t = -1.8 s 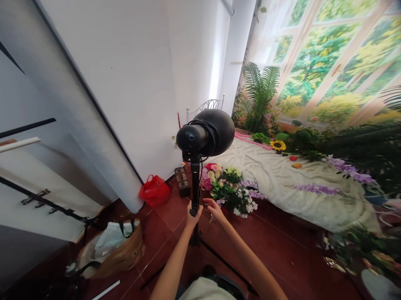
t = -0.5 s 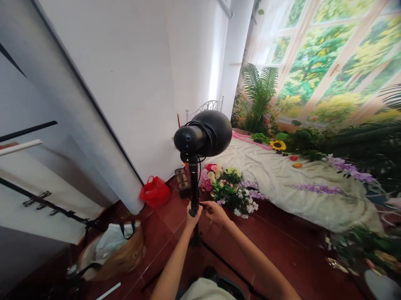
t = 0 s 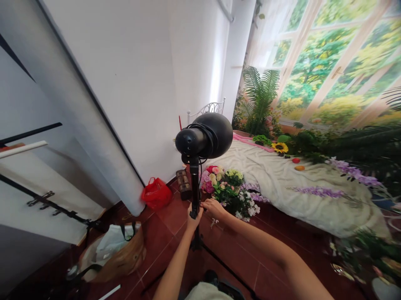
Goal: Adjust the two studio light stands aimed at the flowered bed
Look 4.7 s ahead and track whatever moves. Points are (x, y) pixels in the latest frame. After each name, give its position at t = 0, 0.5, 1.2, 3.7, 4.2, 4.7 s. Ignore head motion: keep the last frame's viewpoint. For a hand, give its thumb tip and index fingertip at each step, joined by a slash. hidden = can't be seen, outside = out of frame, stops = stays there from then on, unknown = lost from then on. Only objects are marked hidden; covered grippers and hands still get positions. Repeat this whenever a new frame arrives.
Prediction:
black dome lamp on tripod stand: (195, 179) (195, 179) (195, 178) outside hidden hidden

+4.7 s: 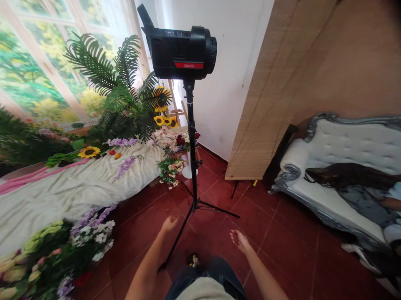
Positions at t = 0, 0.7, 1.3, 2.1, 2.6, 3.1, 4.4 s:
black ZHEYU studio light on tripod stand: (191, 129) (187, 121) (184, 123) (184, 127) (188, 139) (190, 144) (190, 144)
left hand: (181, 218)/(177, 221) (198, 130)/(196, 136) (196, 131)/(195, 136) (195, 134)/(194, 138) (197, 146)/(196, 149) (198, 149)/(197, 153) (197, 151)/(197, 156)
right hand: (236, 229)/(234, 231) (203, 158)/(206, 160) (202, 158)/(207, 161) (202, 155)/(203, 162) (202, 158)/(202, 158) (202, 159)/(202, 157) (204, 157)/(203, 163)

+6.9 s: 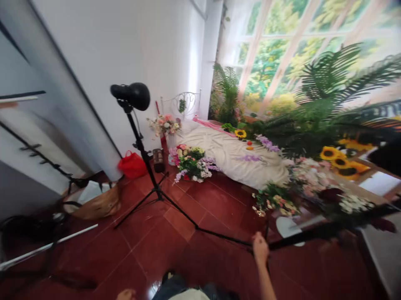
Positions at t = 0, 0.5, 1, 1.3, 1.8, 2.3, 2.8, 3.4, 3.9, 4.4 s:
black dome lamp on tripod stand: (140, 146) (140, 146) (140, 146) (138, 137) (140, 140) (142, 139) (144, 141) (146, 141) (147, 140) (144, 137)
right hand: (260, 234)/(254, 241) (152, 244)/(155, 251) (161, 199)/(162, 204) (158, 164)/(158, 166) (147, 151)/(146, 149) unknown

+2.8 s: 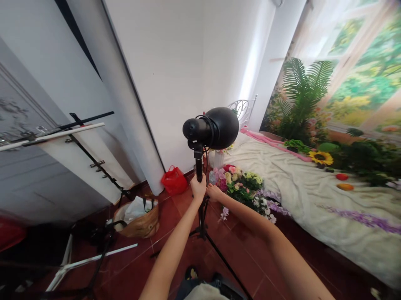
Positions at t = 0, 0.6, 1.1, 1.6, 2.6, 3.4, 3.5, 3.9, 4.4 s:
black dome lamp on tripod stand: (199, 168) (201, 169) (203, 169) (203, 167) (204, 162) (205, 143) (205, 143) (203, 144) (202, 145)
right hand: (209, 197)/(206, 192) (207, 198)/(205, 193) (207, 196)/(206, 195) (209, 229)/(213, 208) (192, 183)/(194, 182) (189, 171)/(193, 173) (188, 170)/(193, 173) (188, 171)/(191, 172) (192, 177)/(193, 173)

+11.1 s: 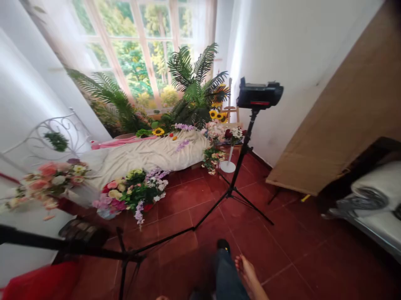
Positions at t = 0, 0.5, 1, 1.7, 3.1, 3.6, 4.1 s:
black ZHEYU studio light on tripod stand: (247, 140) (247, 140) (249, 135) (244, 131) stops

